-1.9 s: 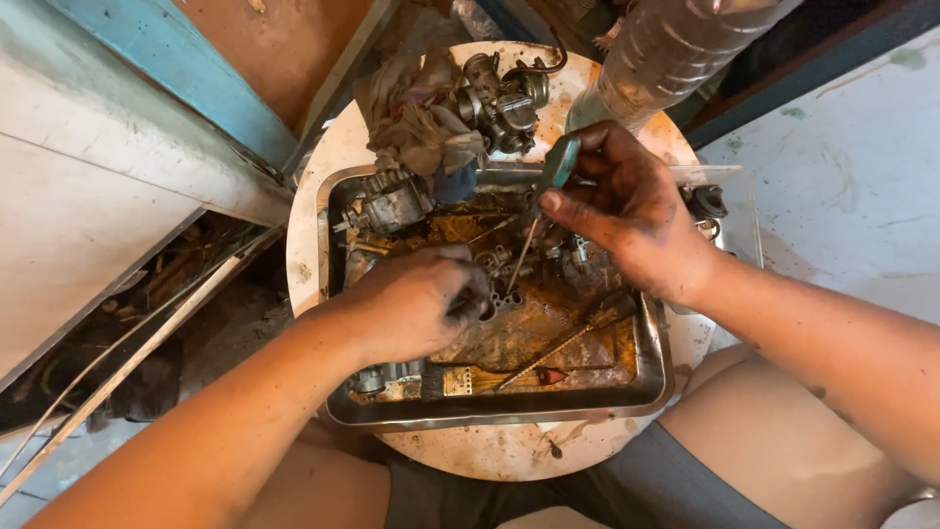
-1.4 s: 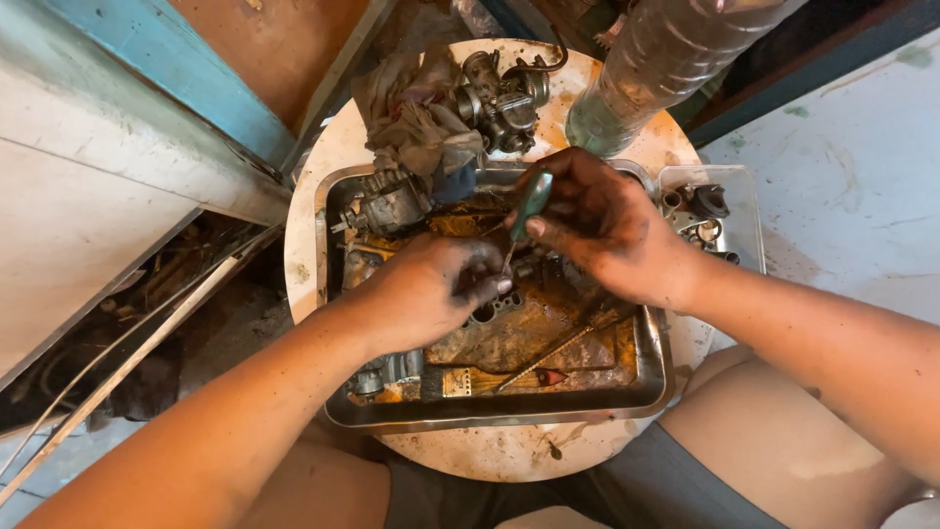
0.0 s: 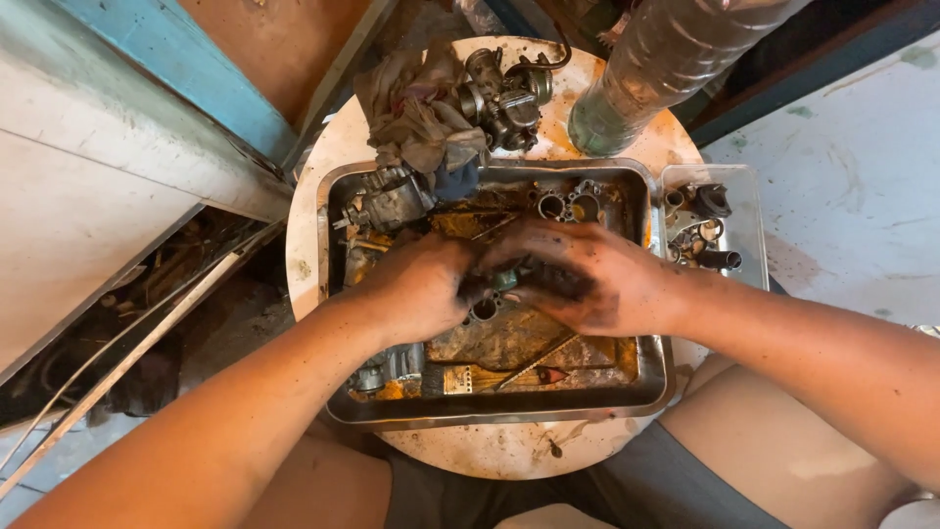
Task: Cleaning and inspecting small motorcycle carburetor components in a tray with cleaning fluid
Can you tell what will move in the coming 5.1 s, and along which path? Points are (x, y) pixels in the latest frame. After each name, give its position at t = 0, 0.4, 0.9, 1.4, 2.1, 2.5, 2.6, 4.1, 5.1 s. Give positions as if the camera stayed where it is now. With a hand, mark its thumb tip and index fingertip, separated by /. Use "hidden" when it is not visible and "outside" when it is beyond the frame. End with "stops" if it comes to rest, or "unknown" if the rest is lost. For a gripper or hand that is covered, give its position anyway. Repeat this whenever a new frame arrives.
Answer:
green-handled small screwdriver: (504, 281) (513, 289) (518, 257) (544, 252) (551, 300) (519, 314) stops
large screwdriver with round wooden handle: (555, 347) (555, 347) (555, 347) (555, 347) (555, 347) (585, 332) (584, 325) (491, 226) (431, 270)
left hand: (482, 297)/(474, 297) (481, 300)/(480, 300) (447, 304)/(449, 295) (453, 310)/(452, 301) (444, 301)/(463, 271) (458, 288)/(469, 270) (458, 282)/(466, 267) (465, 287)/(483, 274) (453, 298)/(469, 296)
right hand: (514, 291)/(484, 269) (514, 304)/(504, 286) (518, 275)/(491, 246) (530, 283)/(522, 257) (627, 301)/(578, 284) (634, 323)/(622, 312) (638, 348)/(602, 297) (517, 280)/(501, 187) (479, 314)/(470, 238)

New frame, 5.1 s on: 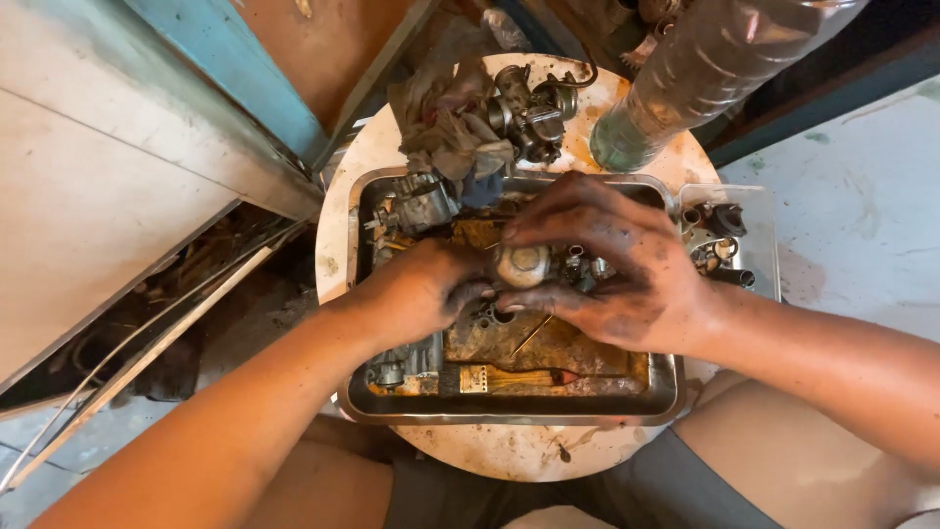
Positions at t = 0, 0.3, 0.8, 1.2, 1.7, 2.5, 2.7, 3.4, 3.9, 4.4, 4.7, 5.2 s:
large screwdriver with round wooden handle: (520, 264) (492, 308) (529, 326) (553, 338) (533, 349) hidden (550, 348) hidden (583, 353) (621, 407) (589, 379) (571, 410)
left hand: (481, 300)/(497, 299) (469, 316)/(497, 311) (539, 290)/(513, 233) (501, 290)/(504, 233) (516, 300)/(527, 277) (470, 311)/(525, 280) (464, 310)/(522, 268) (464, 314)/(499, 269) (525, 313)/(520, 306) (523, 311)/(527, 226) (572, 292)/(534, 220) (548, 304)/(537, 226)
right hand: (517, 313)/(514, 244) (531, 308)/(496, 268) (563, 333)/(499, 329) (557, 368)/(511, 336) (531, 345)/(506, 316) (567, 369)/(528, 336) (569, 340)/(536, 325) (571, 325)/(534, 317) (537, 372)/(523, 336) (547, 403)/(507, 361) (527, 386)/(512, 340) (525, 401)/(511, 358)

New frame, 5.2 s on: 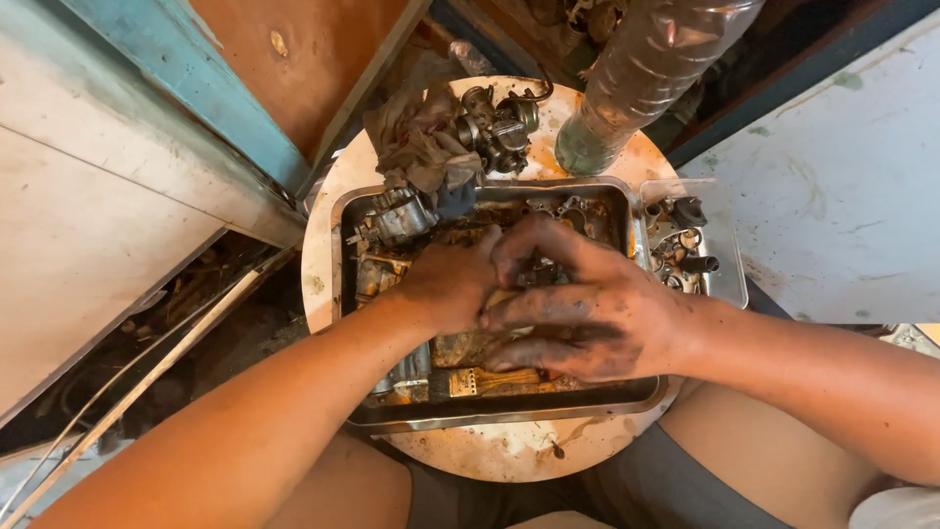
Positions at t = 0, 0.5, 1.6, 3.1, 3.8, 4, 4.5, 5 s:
large screwdriver with round wooden handle: (502, 306) (514, 294) (506, 280) (520, 281) (516, 290) (520, 290) (522, 283) (517, 290)
left hand: (525, 297)/(510, 228) (494, 315)/(496, 224) (484, 312)/(494, 221) (465, 310)/(503, 273) (476, 308)/(506, 287) (492, 311)/(511, 285) (476, 312)/(496, 223) (502, 305)/(521, 281)
right hand: (503, 374)/(485, 331) (520, 339)/(505, 289) (515, 352)/(508, 274) (510, 338)/(535, 283) (533, 320)/(514, 293) (514, 336)/(522, 291) (552, 317)/(535, 299) (518, 346)/(516, 288)

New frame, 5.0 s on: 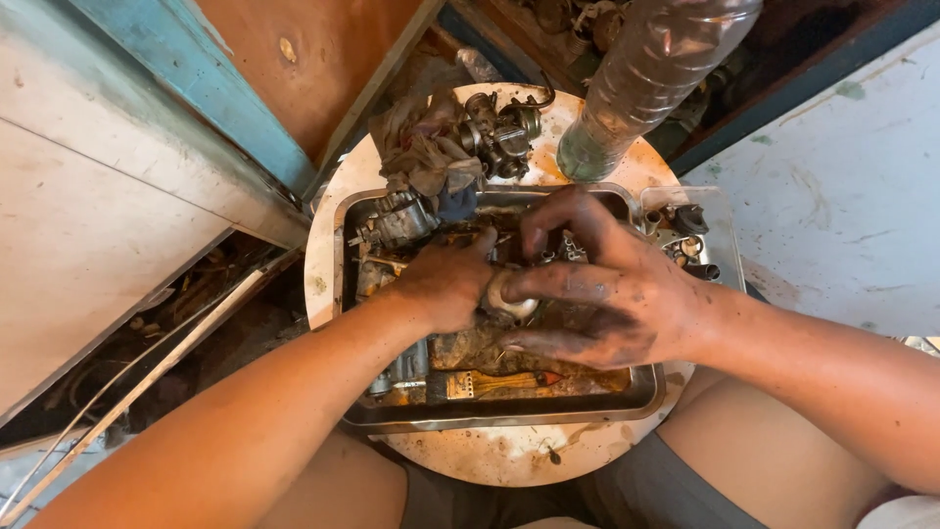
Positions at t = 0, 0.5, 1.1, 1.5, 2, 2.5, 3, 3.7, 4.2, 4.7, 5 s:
left hand: (500, 308)/(519, 285) (470, 308)/(514, 233) (495, 304)/(528, 286) (505, 308)/(504, 232) (472, 318)/(516, 275) (486, 306)/(511, 244) (486, 313)/(510, 261) (481, 312)/(518, 288) (484, 309)/(511, 238) (472, 304)/(525, 239) (483, 309)/(497, 228)
right hand: (511, 347)/(508, 290) (529, 312)/(514, 292) (511, 337)/(507, 292) (507, 331)/(505, 285) (510, 331)/(512, 291) (522, 322)/(515, 284) (511, 342)/(508, 287) (513, 344)/(509, 294) (520, 329)/(505, 292) (536, 328)/(506, 301) (517, 335)/(511, 295)

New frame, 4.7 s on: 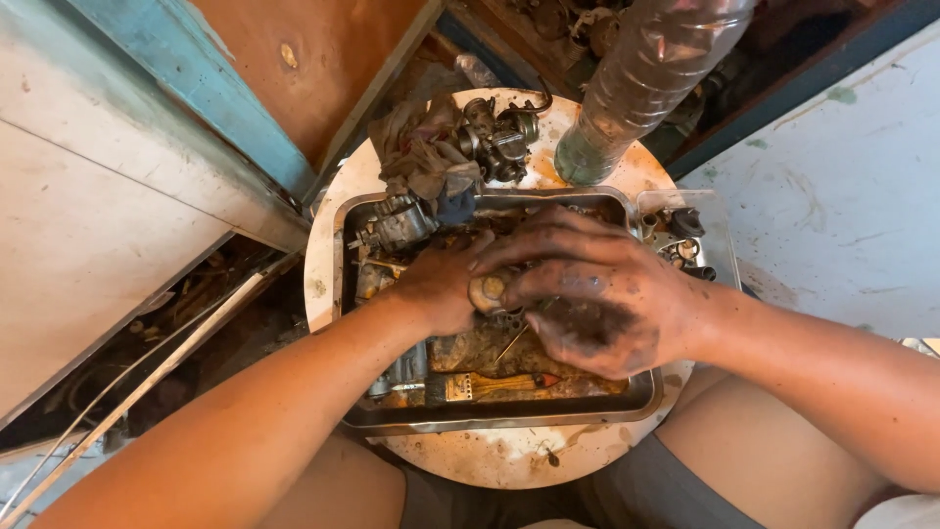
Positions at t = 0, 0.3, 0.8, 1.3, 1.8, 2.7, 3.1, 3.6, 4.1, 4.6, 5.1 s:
large screwdriver with round wooden handle: (492, 291) (505, 296) (504, 288) (496, 305) (494, 295) (500, 284) (510, 269) (502, 285) (503, 275) stops
left hand: (470, 306)/(522, 241) (481, 311)/(494, 230) (474, 315)/(495, 229) (527, 304)/(526, 297) (524, 306)/(519, 265) (477, 316)/(506, 238) (464, 316)/(505, 242) (488, 304)/(501, 232) (474, 319)/(506, 249) (478, 320)/(505, 242) (494, 303)/(507, 230)
right hand: (532, 327)/(503, 300) (513, 335)/(507, 294) (523, 326)/(503, 285) (511, 339)/(489, 298) (503, 341)/(495, 296) (532, 313)/(510, 285) (530, 302)/(504, 279) (504, 327)/(499, 285) (519, 314)/(506, 282) (509, 324)/(507, 281) (504, 320)/(503, 278)

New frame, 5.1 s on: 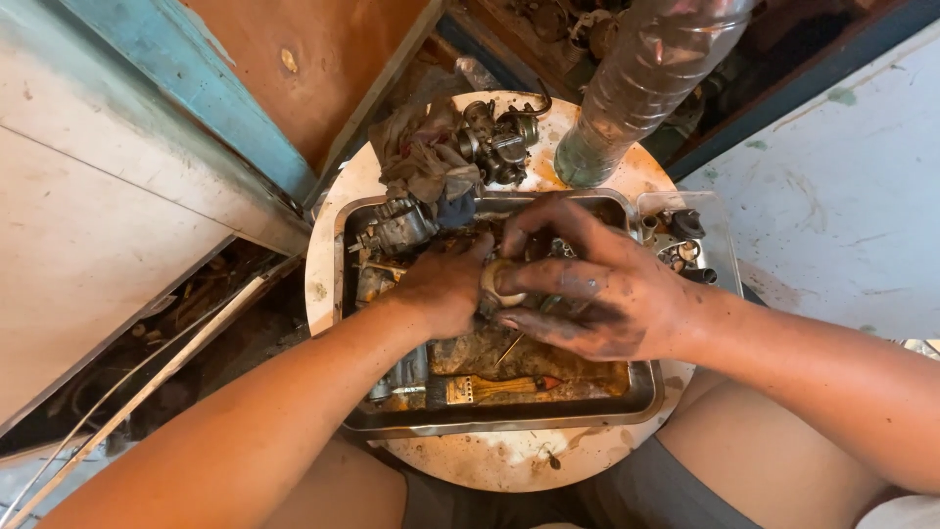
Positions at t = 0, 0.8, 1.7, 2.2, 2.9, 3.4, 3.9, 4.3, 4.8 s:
large screwdriver with round wooden handle: (502, 282) (501, 283) (585, 243) (630, 291) (612, 319) (590, 323) (552, 362) stops
flat carburetor body with round bore: hidden hidden (512, 302) (519, 310) (519, 302) (519, 302) (513, 309) (496, 313) (506, 311)
round metal carburetor cap: hidden hidden hidden hidden (485, 296) (485, 296) (485, 296) (480, 295) (496, 266)
left hand: (493, 307)/(506, 234) (466, 322)/(506, 242) (448, 330)/(513, 301) (460, 338)/(510, 300) (476, 275)/(488, 263) (473, 292)/(490, 268) (443, 346)/(436, 336) (440, 350)/(449, 347) (467, 345)/(465, 359)
right hand: (502, 325)/(501, 283) (515, 318)/(503, 275) (570, 284)/(606, 203) (622, 332)/(599, 296) (626, 326)/(614, 309) (612, 319)/(595, 305) (519, 335)/(501, 285) (500, 340)/(490, 279) (503, 301)/(487, 250)

